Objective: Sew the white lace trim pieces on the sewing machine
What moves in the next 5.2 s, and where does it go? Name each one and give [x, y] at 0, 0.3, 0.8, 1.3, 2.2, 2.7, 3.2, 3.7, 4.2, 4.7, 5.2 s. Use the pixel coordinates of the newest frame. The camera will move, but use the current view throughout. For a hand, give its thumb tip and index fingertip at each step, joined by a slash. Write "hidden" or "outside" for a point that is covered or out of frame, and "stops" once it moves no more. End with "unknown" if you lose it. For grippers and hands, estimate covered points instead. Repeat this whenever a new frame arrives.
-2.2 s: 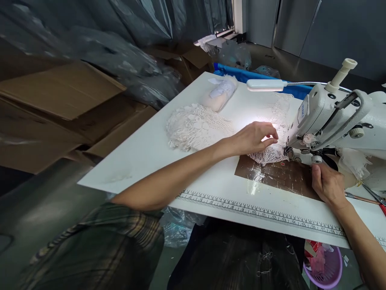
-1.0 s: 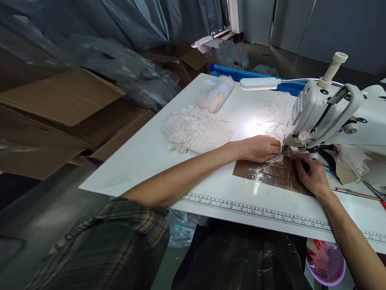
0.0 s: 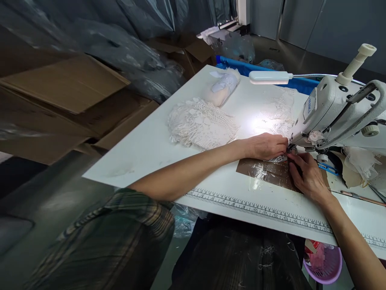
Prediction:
white lace piece: [279, 149] [279, 148] [279, 147] [280, 148] [279, 140] [280, 137] [281, 136] [281, 137] [278, 135] [281, 134] [281, 134]
white lace piece: hidden hidden hidden hidden hidden hidden hidden hidden hidden [211, 127] [259, 167]
left hand: [283, 151]/[280, 155] [281, 156]/[283, 158] [282, 157]/[285, 158] [283, 158]/[284, 159] [281, 160]/[280, 161] [280, 160]/[282, 156] [280, 161]/[284, 152] [279, 148]/[282, 139] [269, 150]/[272, 138] [218, 138]/[214, 142] [264, 149]/[264, 147]
right hand: [292, 163]/[284, 155] [291, 165]/[284, 157] [303, 158]/[294, 156] [295, 165]/[284, 158] [293, 167]/[284, 159] [291, 164]/[287, 156] [307, 155]/[305, 148] [309, 161]/[308, 157] [298, 169]/[295, 160] [296, 170]/[292, 161] [297, 168]/[293, 159]

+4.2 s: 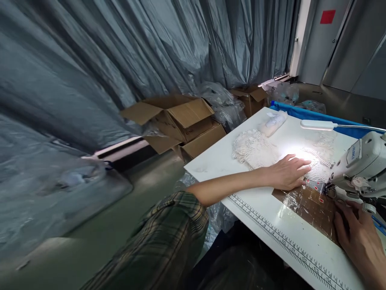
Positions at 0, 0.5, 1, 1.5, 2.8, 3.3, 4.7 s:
white lace piece: hidden [260, 152] [294, 196] [303, 199] [297, 203] [299, 205] [311, 193]
left hand: [305, 182]/[309, 171] [264, 162]/[259, 164] [301, 180]/[301, 178] [311, 199]/[310, 200] [311, 196]/[310, 197] [316, 196]/[313, 197] [312, 197]/[308, 198]
right hand: [337, 212]/[332, 201] [334, 212]/[329, 202] [335, 210]/[331, 199] [336, 211]/[329, 201] [336, 207]/[331, 196] [315, 206]/[311, 212] [328, 206]/[319, 192]

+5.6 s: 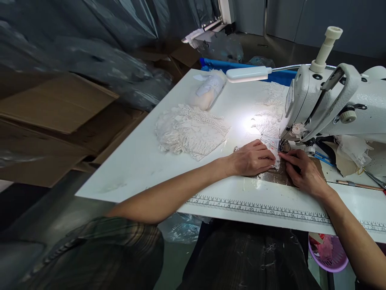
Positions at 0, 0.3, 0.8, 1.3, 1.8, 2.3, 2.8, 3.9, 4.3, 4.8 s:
white lace piece: [270, 155] [270, 153] [271, 152] [270, 151] [271, 152] [270, 150] [269, 149] [270, 144] stops
left hand: [272, 164]/[272, 166] [273, 166]/[276, 165] [275, 163]/[274, 162] [275, 163]/[274, 164] [272, 165]/[271, 167] [274, 173]/[273, 167] [274, 166]/[274, 156] [274, 156]/[278, 149] stops
right hand: [287, 164]/[277, 154] [287, 166]/[275, 158] [290, 166]/[275, 162] [284, 171]/[271, 167] [288, 166]/[275, 156] [286, 169]/[272, 164] [286, 169]/[272, 164] [283, 167]/[272, 160] stops

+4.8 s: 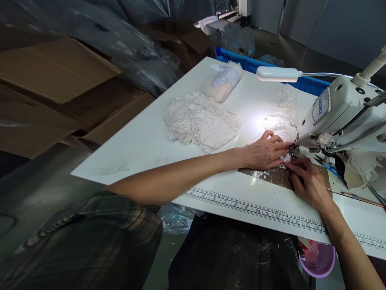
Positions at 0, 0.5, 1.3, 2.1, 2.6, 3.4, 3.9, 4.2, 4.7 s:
white lace piece: [282, 145] [284, 143] [282, 138] [284, 139] [285, 140] [283, 132] stops
blue thread snips: [332, 170] [332, 170] [332, 170] [332, 170] [335, 171] [314, 170] [296, 154] [294, 153] [293, 153]
left hand: [284, 160]/[288, 155] [284, 160]/[284, 160] [288, 155]/[286, 151] [288, 151]/[287, 154] [287, 157]/[283, 158] [290, 156]/[291, 145] [286, 151]/[291, 141] stops
right hand: [293, 172]/[282, 163] [293, 172]/[282, 163] [303, 165]/[296, 153] [291, 169]/[283, 159] [326, 159]/[319, 154] [304, 164]/[306, 166] [289, 154]/[294, 154] [290, 152]/[294, 156] [289, 150]/[294, 154]

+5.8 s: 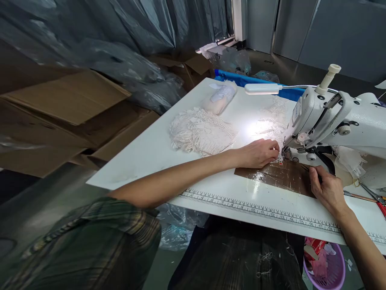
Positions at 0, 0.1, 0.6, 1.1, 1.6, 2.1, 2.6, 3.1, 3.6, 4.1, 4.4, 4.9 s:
blue thread snips: [311, 168] [312, 168] [314, 169] [317, 171] stops
left hand: [274, 158]/[273, 161] [274, 168]/[272, 171] [275, 158]/[275, 159] [276, 157]/[275, 162] [277, 157]/[276, 161] [274, 162]/[274, 162] [274, 163]/[277, 157] [274, 163]/[277, 155] [278, 154]/[280, 152] [273, 165]/[269, 171] [280, 133]/[277, 131] [285, 126]/[285, 122]
right hand: [310, 169]/[308, 174] [313, 168]/[311, 174] [293, 166]/[287, 165] [294, 163]/[288, 160] [288, 168]/[279, 161] [286, 168]/[278, 161] [286, 167]/[280, 159] [295, 154]/[295, 158] [294, 162]/[292, 158] [290, 167]/[287, 157] [289, 166]/[284, 158] [290, 165]/[286, 160]

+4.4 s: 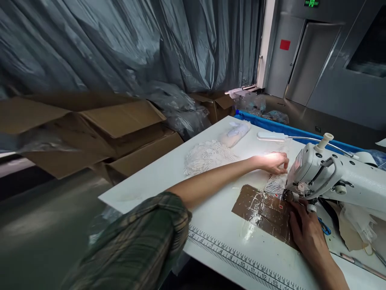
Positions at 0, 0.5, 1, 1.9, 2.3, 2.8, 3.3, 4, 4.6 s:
white lace piece: [276, 184] [277, 181] [279, 175] stops
white lace piece: hidden hidden hidden [257, 208] [268, 210] [264, 218] [271, 213] [265, 207] [267, 207]
left hand: [285, 173]/[282, 170] [290, 166]/[291, 162] [257, 187]/[258, 181] [263, 194]/[261, 192] [273, 207]/[269, 204] [270, 194]/[271, 194] [277, 219]/[284, 209] [277, 215]/[280, 213] [278, 211]/[275, 215]
right hand: [292, 212]/[287, 201] [293, 211]/[289, 204] [298, 210]/[299, 203] [301, 208]/[301, 204] [286, 216]/[279, 218] [279, 218]/[279, 214] [286, 212]/[287, 211] [280, 219]/[278, 214] [289, 216]/[281, 205]

